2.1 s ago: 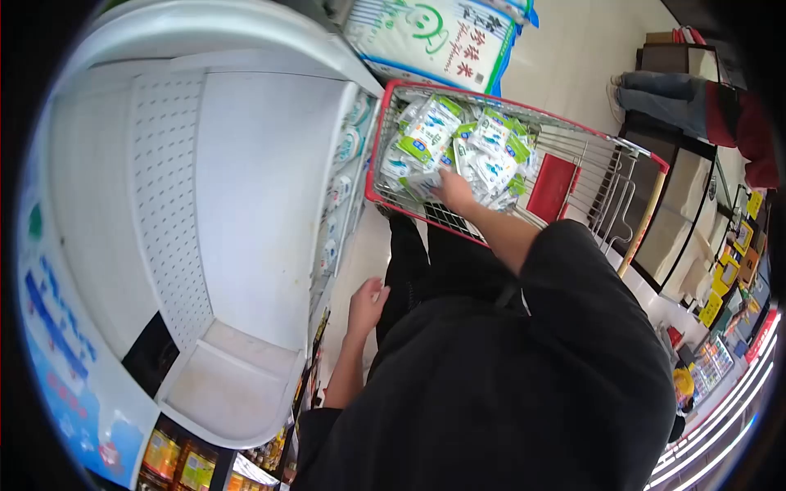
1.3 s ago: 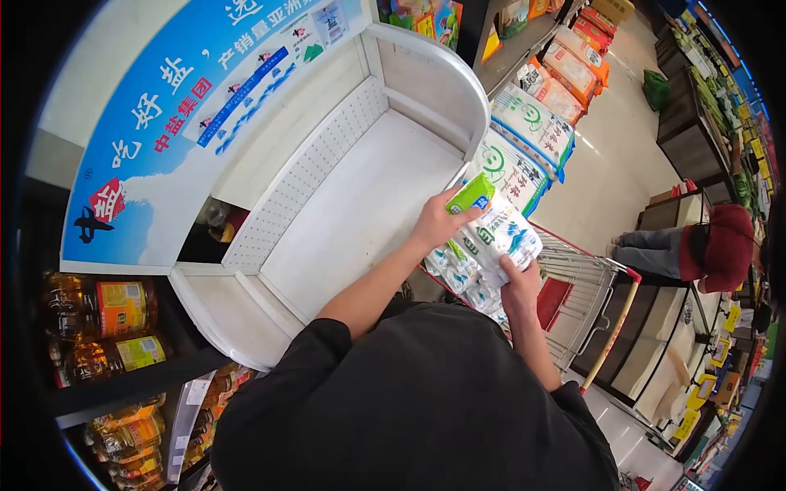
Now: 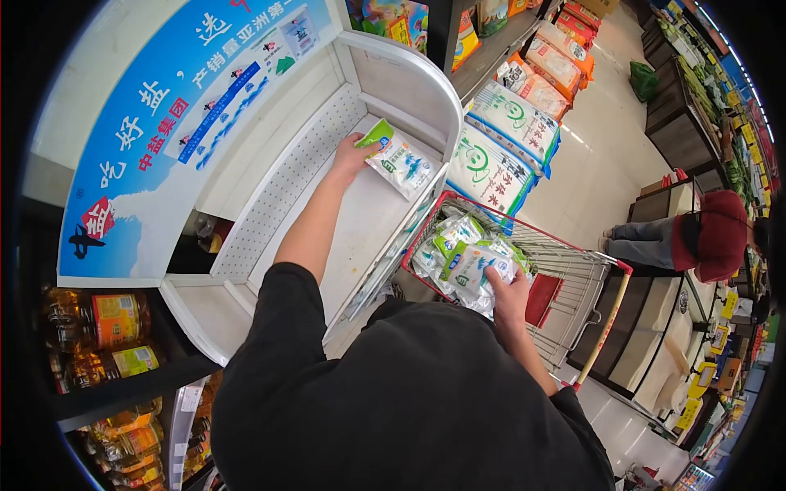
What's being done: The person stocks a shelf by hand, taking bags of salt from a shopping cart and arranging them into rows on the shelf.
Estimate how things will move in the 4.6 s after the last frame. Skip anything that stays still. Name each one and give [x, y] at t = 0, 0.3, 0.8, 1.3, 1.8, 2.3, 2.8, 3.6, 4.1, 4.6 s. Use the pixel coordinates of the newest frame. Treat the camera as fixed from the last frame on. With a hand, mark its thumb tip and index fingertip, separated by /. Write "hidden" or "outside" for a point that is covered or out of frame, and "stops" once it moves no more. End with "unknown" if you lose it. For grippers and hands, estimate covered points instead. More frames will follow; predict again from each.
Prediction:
white and green salt bag: [398, 160] [406, 155] [401, 153] [400, 152] [393, 148] [386, 144] [389, 153] [362, 122] [353, 114] [345, 101]
left hand: [381, 143]/[377, 140] [390, 144]/[381, 141] [427, 169]/[403, 134] [428, 168]/[405, 136] unknown
right hand: [486, 270]/[496, 258] [489, 275]/[499, 262] [477, 274]/[487, 262] [470, 279]/[481, 268] [470, 281]/[481, 269] [473, 280]/[485, 268] [483, 276]/[495, 266] [491, 280]/[501, 276] stops

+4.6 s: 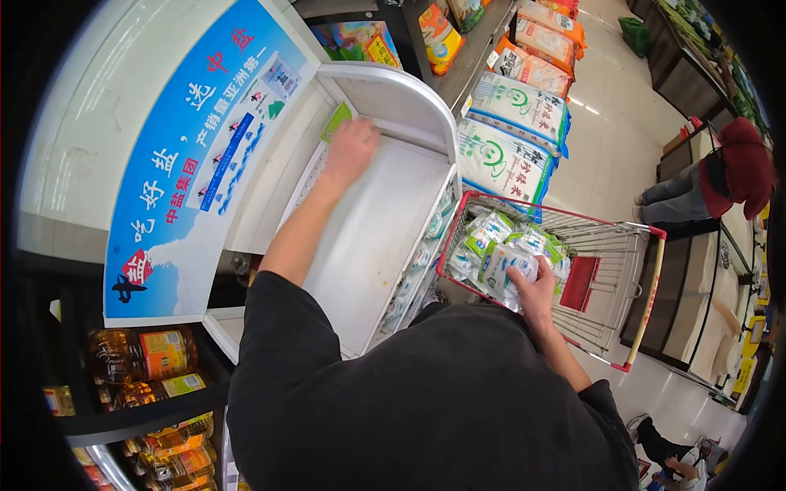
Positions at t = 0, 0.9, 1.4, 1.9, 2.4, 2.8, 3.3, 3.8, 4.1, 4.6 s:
white and green salt bag: [507, 270] [413, 171] [368, 145] [363, 141] [341, 129] stops
white and green salt bag: hidden hidden hidden hidden hidden [532, 241] [533, 241] [527, 242] [521, 232] [384, 143]
white and green salt bag: hidden hidden hidden hidden hidden hidden hidden [551, 247] [550, 249] [535, 252]
left hand: [374, 145]/[375, 130] [394, 162]/[387, 153] [351, 131]/[342, 128] [355, 132]/[358, 107] [425, 207]/[426, 172] [448, 222]/[456, 188] [444, 221]/[453, 194] [449, 222]/[457, 194] [506, 234]/[490, 188] [376, 131]/[368, 127]
right hand: [508, 269]/[519, 263] [526, 245]/[524, 238] [528, 270]/[526, 265] [523, 273]/[522, 267] [521, 274]/[520, 273] [533, 266]/[537, 274] [531, 242]/[538, 257] [538, 254]/[548, 256] [543, 256]/[547, 245] [541, 249]/[549, 239]

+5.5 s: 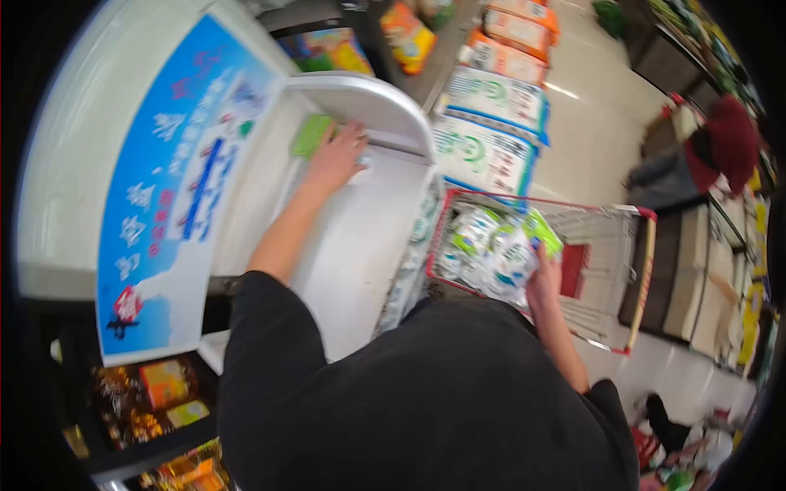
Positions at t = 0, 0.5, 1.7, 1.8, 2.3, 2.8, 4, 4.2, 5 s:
white and green salt bag: [524, 249] [524, 238] [347, 152] stops
left hand: [355, 162]/[359, 136] [374, 175]/[382, 158] [357, 171]/[348, 179] [357, 172]/[350, 180] [351, 170]/[348, 180] [342, 166]/[341, 175] [365, 161]/[357, 158] [367, 163]/[359, 159] [352, 183]/[336, 193]
right hand: [540, 243]/[533, 236] [542, 236]/[537, 226] [520, 253]/[514, 250] [518, 256]/[512, 252] [509, 259]/[504, 255] [508, 261]/[503, 257] [514, 263]/[510, 260] [512, 259]/[508, 257] [506, 262]/[501, 260]

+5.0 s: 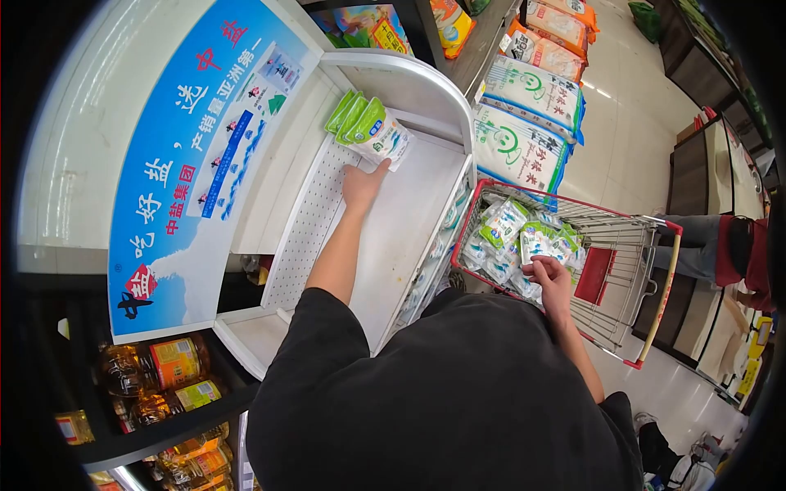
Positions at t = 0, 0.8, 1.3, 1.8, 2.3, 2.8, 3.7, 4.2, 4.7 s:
white and green salt bag: [354, 119] [354, 119] [354, 119] [354, 119] [354, 119] [354, 119] [354, 119] [354, 119] [370, 129]
white and green salt bag: [381, 134] [385, 134] [390, 135] [384, 134] [382, 139] [380, 144] [400, 146] [426, 154] [424, 159]
white and green salt bag: hidden hidden hidden [544, 239] [537, 238] [537, 240] [545, 266] [550, 267] [550, 261]
white and green salt bag: hidden hidden hidden hidden [562, 245] [563, 242] [544, 243] [524, 245] hidden
left hand: [384, 165]/[366, 174] [382, 135]/[365, 161] [402, 157]/[385, 176] [400, 157]/[405, 141] [404, 162]/[406, 148] [407, 162]/[414, 149] [409, 182]/[421, 155] [411, 154]/[440, 139] [369, 162]/[357, 140]
right hand: [536, 263]/[531, 259] [528, 258]/[524, 254] [526, 259]/[522, 255] [534, 271]/[532, 269] [531, 252]/[549, 251] [528, 251]/[536, 251] [540, 295]/[544, 275] [547, 295]/[549, 275] [547, 287]/[549, 268]

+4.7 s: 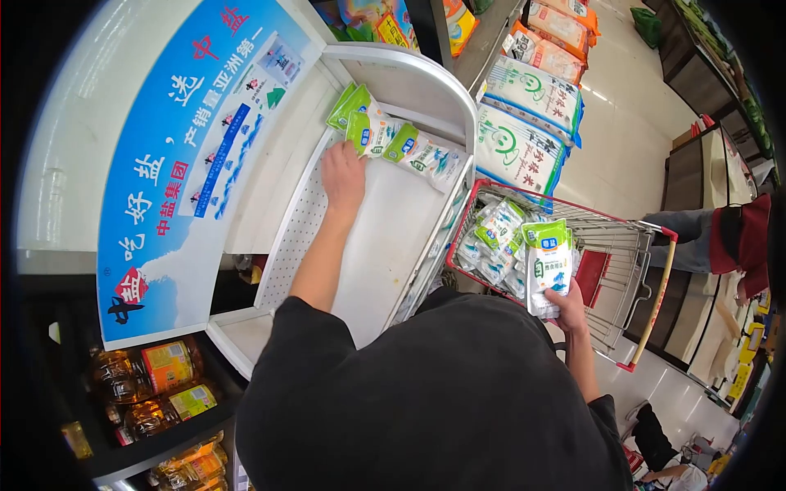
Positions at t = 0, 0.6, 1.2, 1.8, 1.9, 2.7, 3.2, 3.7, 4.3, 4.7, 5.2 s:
white and green salt bag: [549, 265] [545, 262] [537, 266] [358, 235] [357, 232] [361, 188] stops
white and green salt bag: hidden hidden hidden [530, 254] [524, 254] [374, 222] [378, 218] stops
left hand: [369, 161]/[357, 138] [356, 132]/[346, 123] [360, 130]/[346, 126] [340, 215]/[333, 204] [341, 207]/[334, 199] [355, 128]/[343, 125] [355, 128]/[340, 125] [354, 124]/[341, 127] [357, 125]/[347, 129] [357, 122]/[345, 122] [344, 189]/[335, 194]
right hand: [546, 292]/[548, 273] [543, 289]/[545, 269] [537, 294]/[539, 272] [531, 285]/[530, 262] [529, 284]/[529, 261] [393, 233]/[393, 211] [422, 178]/[421, 143] [422, 173]/[419, 143] [422, 176]/[418, 149] [414, 181]/[412, 153] [390, 237]/[391, 196]

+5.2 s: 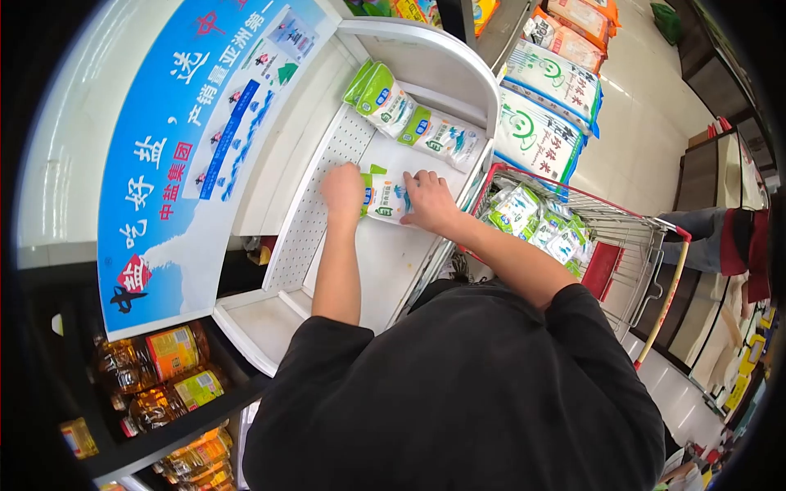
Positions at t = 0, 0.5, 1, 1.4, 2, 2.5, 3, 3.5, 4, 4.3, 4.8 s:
white and green salt bag: [378, 171] [378, 171] [414, 195] [425, 176] stops
white and green salt bag: [391, 198] [394, 193] [429, 162] [545, 223] [532, 236] [502, 221] [360, 139] [356, 140] [348, 138] [339, 161] [355, 134]
white and green salt bag: hidden hidden hidden hidden hidden hidden hidden [514, 212] [514, 212] [514, 209] [530, 209]
left hand: [358, 168]/[349, 174] [385, 200]/[380, 182] [385, 182]/[384, 175] [400, 176]/[388, 168] [449, 185]/[411, 147] [462, 178]/[448, 140] [350, 139]/[336, 131] [344, 132]/[330, 128] [331, 133]/[319, 125] [320, 138]/[305, 130] [335, 129]/[318, 112]
right hand: [405, 220]/[408, 178] [418, 217]/[421, 184] [456, 188]/[466, 177] [556, 250]/[564, 245] [546, 261]/[553, 257] [523, 251]/[532, 243] [546, 206]/[553, 197] [555, 275]/[560, 274] [524, 231]/[528, 238] [512, 213]/[525, 223] [534, 212]/[539, 209]

